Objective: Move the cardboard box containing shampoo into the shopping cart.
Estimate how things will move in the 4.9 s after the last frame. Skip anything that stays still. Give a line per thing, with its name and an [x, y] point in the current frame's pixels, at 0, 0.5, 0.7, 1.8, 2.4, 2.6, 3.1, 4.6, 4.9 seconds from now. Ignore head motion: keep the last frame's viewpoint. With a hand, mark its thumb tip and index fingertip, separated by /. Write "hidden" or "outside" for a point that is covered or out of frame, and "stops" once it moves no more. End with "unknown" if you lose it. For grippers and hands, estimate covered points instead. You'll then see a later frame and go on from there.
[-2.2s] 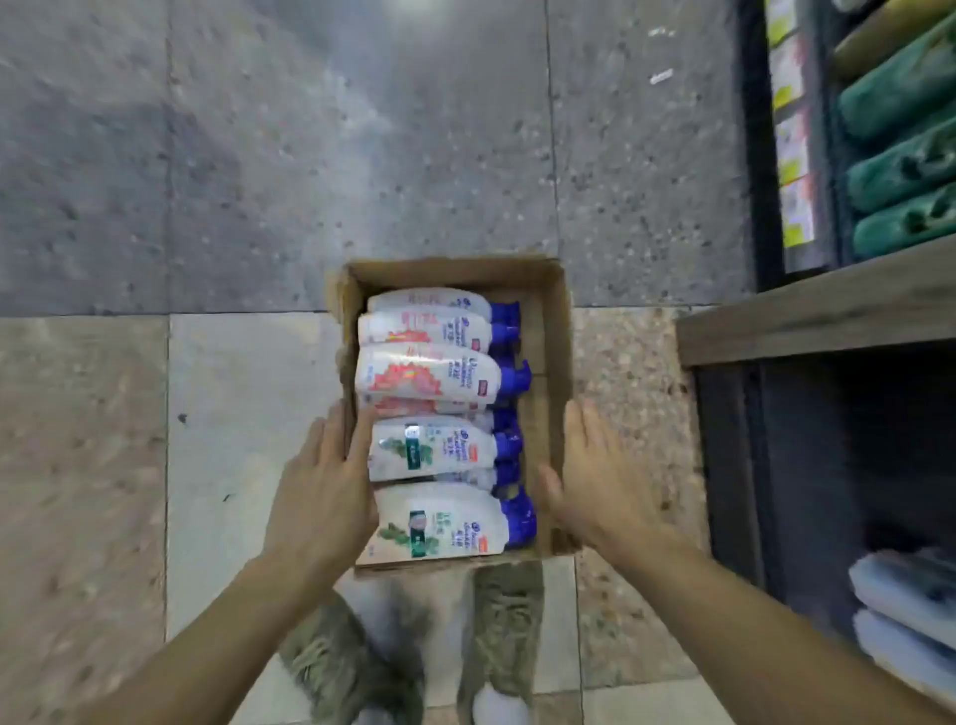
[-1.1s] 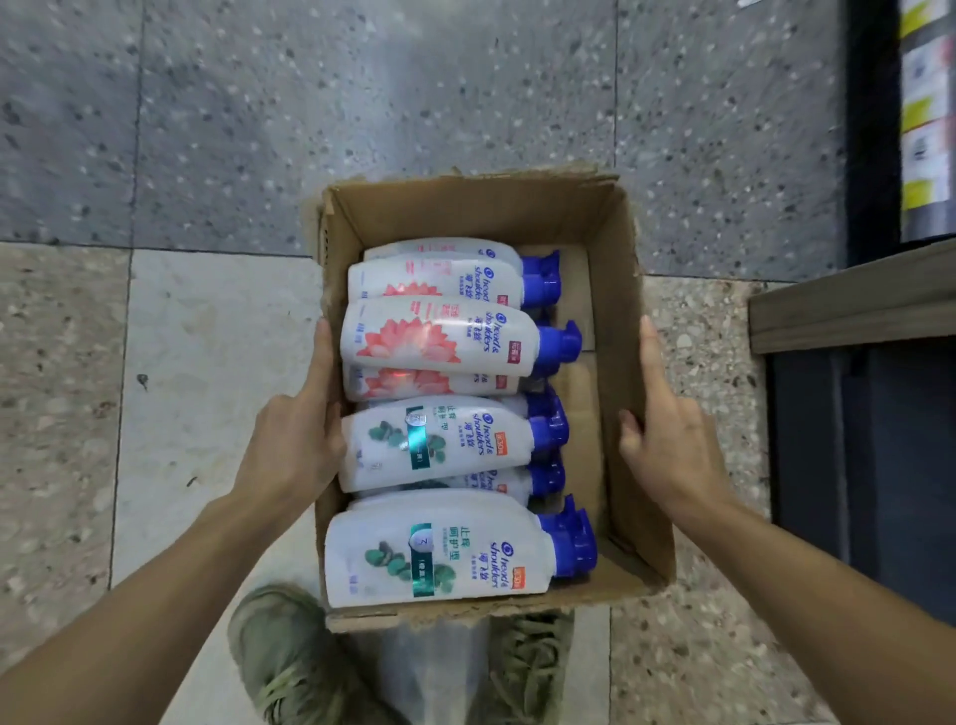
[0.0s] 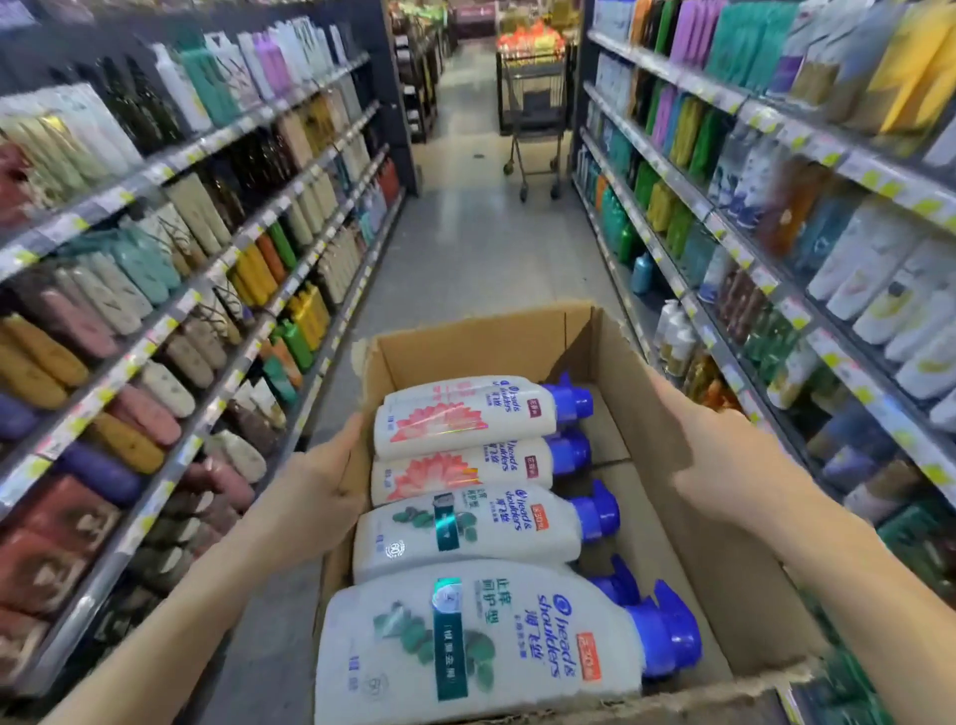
open cardboard box: [523, 523] [553, 227] [542, 174] [563, 75] [555, 63] [553, 61] [543, 56] [539, 91] [541, 107]
left hand: [374, 481]/[375, 401] [462, 201]/[475, 161] [472, 158]/[483, 127] [525, 68]/[531, 54] [523, 61]/[527, 48] [524, 57]/[526, 48] [522, 55]/[523, 49] [524, 99]/[524, 90] [524, 113]/[524, 106]
right hand: [675, 469]/[647, 352] [663, 192]/[642, 129] [638, 141]/[617, 93] [607, 56]/[598, 33] [588, 51]/[581, 30] [581, 51]/[575, 32] [566, 51]/[563, 34] [555, 91]/[556, 81] [557, 109]/[558, 98]

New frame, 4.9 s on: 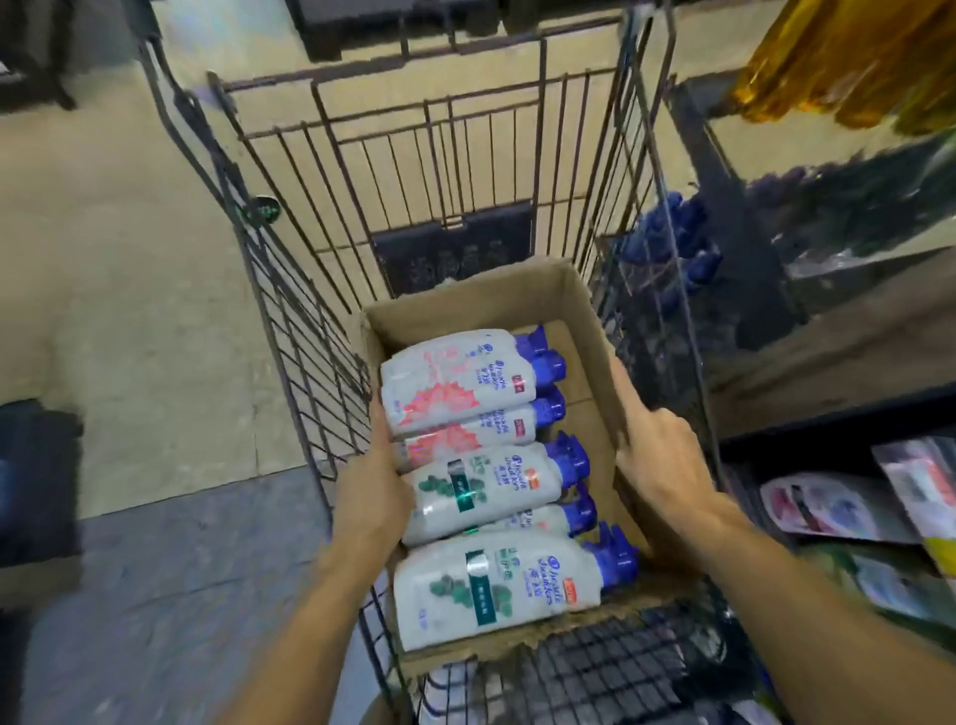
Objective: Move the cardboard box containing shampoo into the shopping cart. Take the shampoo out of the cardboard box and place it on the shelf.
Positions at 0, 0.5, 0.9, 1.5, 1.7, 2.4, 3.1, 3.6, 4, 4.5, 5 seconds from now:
white pump shampoo bottle with pink flower: [463, 386] [463, 386] [463, 386] [492, 397] [495, 411] [508, 413] [589, 463] hidden outside outside outside
white pump shampoo bottle with green leaves: [485, 489] [485, 489] [485, 489] [483, 497] [484, 503] [499, 485] [536, 506] outside outside outside outside
left hand: [388, 477]/[369, 391] [427, 496]/[408, 428] [447, 458]/[420, 407] [495, 427]/[485, 395] [489, 441]/[490, 404] [485, 433]/[485, 402] [516, 461]/[544, 417] [881, 545]/outside outside outside outside
right hand: [621, 439]/[619, 346] [593, 466]/[599, 400] [571, 459]/[591, 414] [500, 478]/[549, 507] [504, 484]/[532, 512] [503, 468]/[542, 489] [520, 490]/[585, 489] [832, 640]/outside outside outside outside

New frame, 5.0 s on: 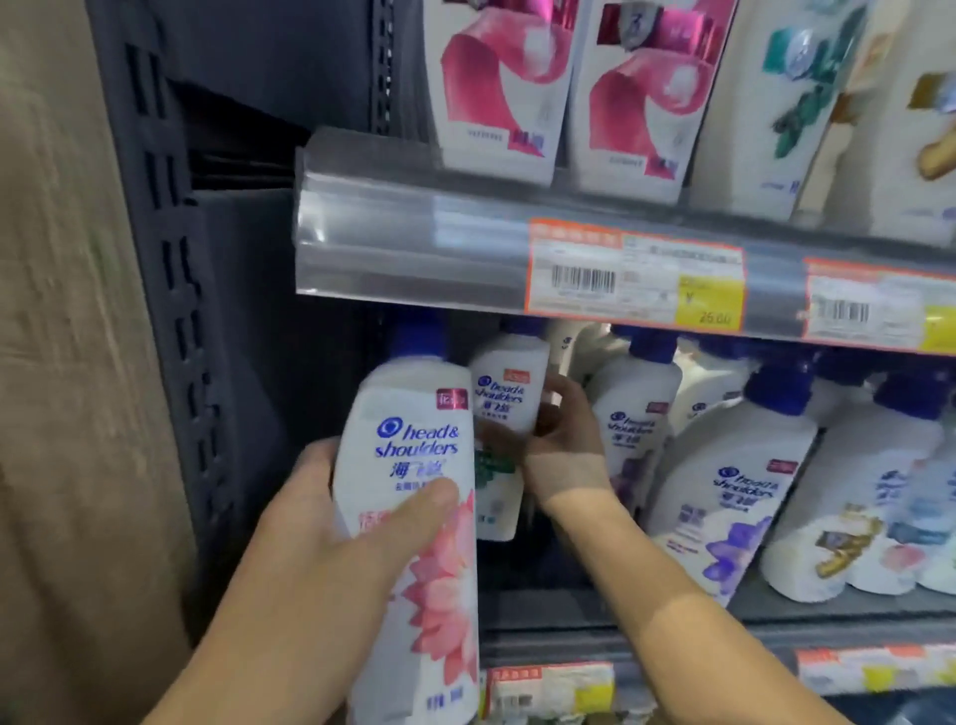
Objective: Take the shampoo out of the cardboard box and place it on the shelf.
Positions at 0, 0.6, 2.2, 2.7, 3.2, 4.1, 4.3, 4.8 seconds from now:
white pump shampoo bottle with pink flower: [411, 523] [398, 470] [398, 456] [403, 391] [447, 389] [444, 381] [440, 379] [434, 368]
white pump shampoo bottle with green leaves: [505, 431] [496, 390] [510, 369] stops
left hand: [472, 480]/[428, 446] [432, 438]/[396, 422] [445, 450]/[406, 406] [442, 391]/[411, 366] [468, 405]/[444, 378] [487, 435]/[417, 399] [474, 430]/[422, 394] [461, 421]/[420, 383]
right hand: [472, 432]/[519, 382] [475, 391]/[517, 356] [478, 417]/[524, 406] [463, 532]/[500, 495] [487, 614]/[532, 542] [491, 595]/[538, 563] [488, 597]/[535, 550] [489, 596]/[541, 568]

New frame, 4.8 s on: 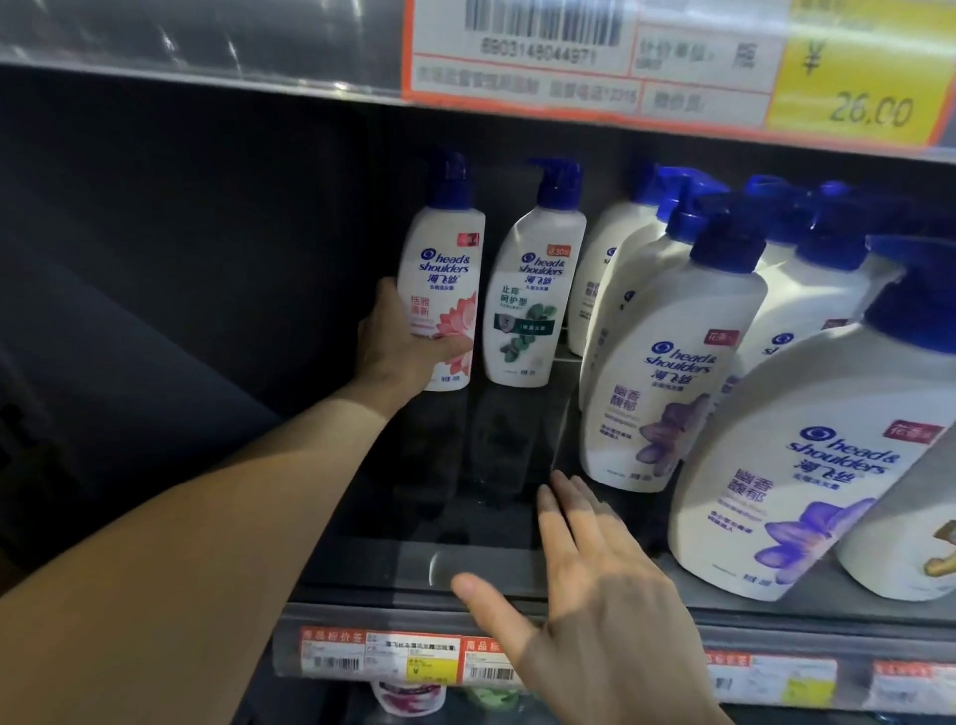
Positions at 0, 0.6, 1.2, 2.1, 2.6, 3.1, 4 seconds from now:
white pump shampoo bottle with pink flower: [441, 284] [444, 279] [470, 257] stops
left hand: [470, 348]/[424, 302] [475, 348]/[401, 277] outside outside outside outside unknown
right hand: [468, 558]/[547, 523] [456, 580]/[529, 479] outside outside outside outside outside

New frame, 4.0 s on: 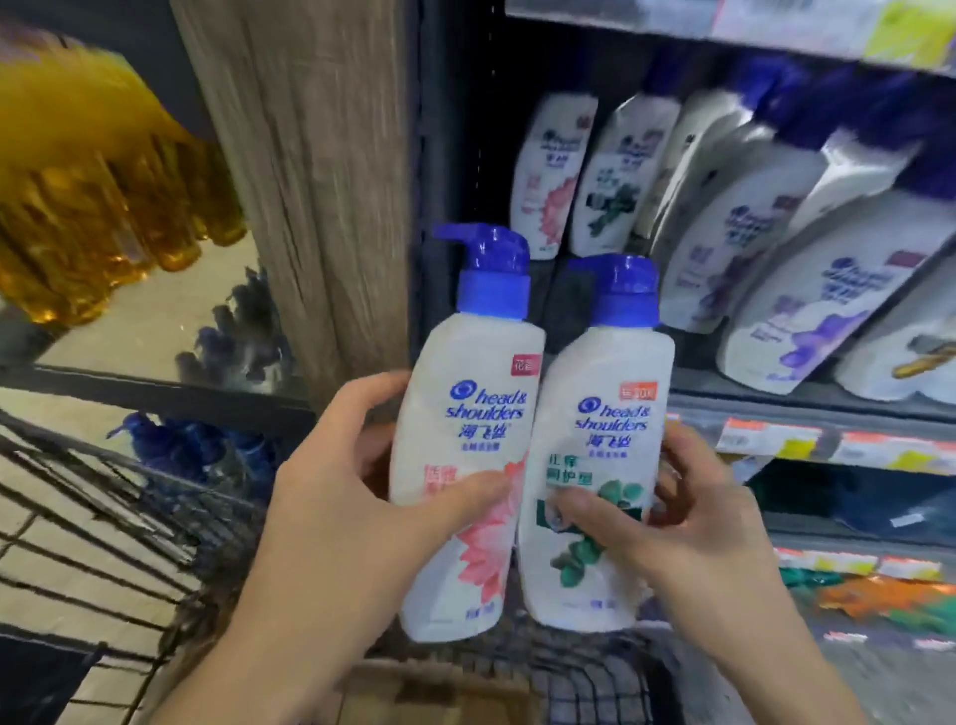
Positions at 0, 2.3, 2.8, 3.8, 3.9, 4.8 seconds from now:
white pump shampoo bottle with pink flower: [466, 456] [573, 266] [568, 252] [546, 221] [547, 221] [547, 199]
white pump shampoo bottle with green leaves: [593, 463] [623, 200] [624, 202] [618, 209] stops
left hand: [514, 501]/[449, 391] [597, 306]/[538, 228] [595, 277]/[542, 200] [583, 255]/[511, 199] [574, 265]/[511, 215] [555, 263]/[514, 221]
right hand: [572, 523]/[598, 432] [591, 262]/[658, 244] [577, 266]/[627, 248] [581, 341]/[614, 306] stops

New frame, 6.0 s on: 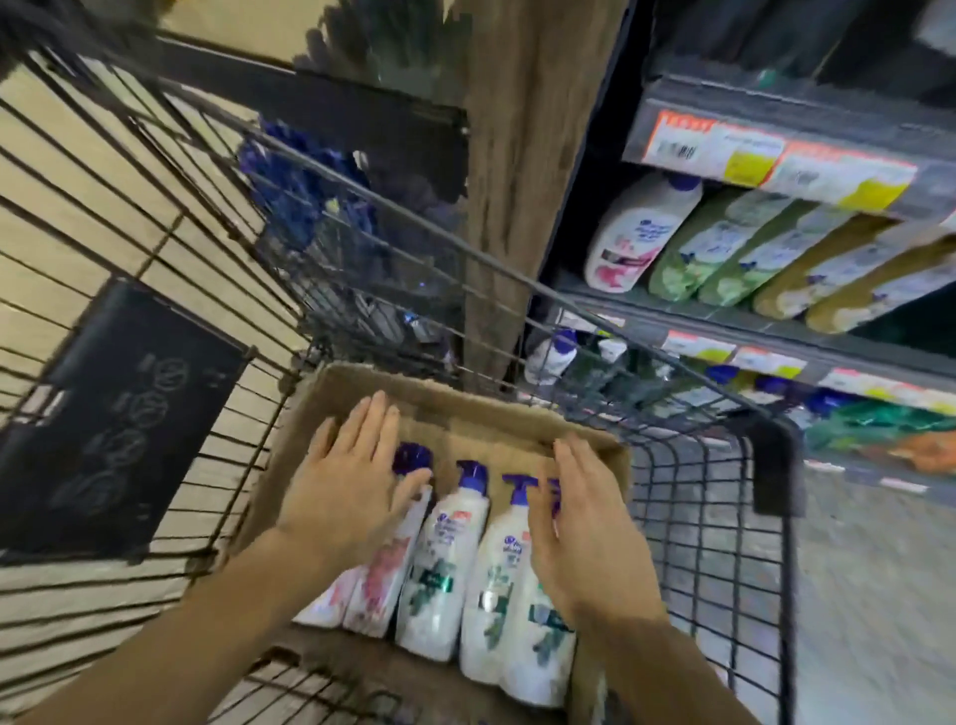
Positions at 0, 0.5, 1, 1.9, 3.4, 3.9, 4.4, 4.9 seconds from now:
white pump shampoo bottle with pink flower: [341, 583] [345, 523] [349, 521] [337, 522] outside hidden outside outside
white pump shampoo bottle with green leaves: [542, 613] [542, 589] [540, 562] [519, 562] outside outside outside outside
left hand: [424, 460]/[391, 396] [351, 549]/[322, 487] [359, 551]/[334, 510] [360, 540]/[319, 510] [878, 218]/[787, 5] outside outside outside
right hand: [530, 477]/[554, 433] [533, 565]/[581, 540] [525, 554]/[559, 513] [503, 555]/[540, 542] [896, 238]/outside outside outside outside/[914, 3]

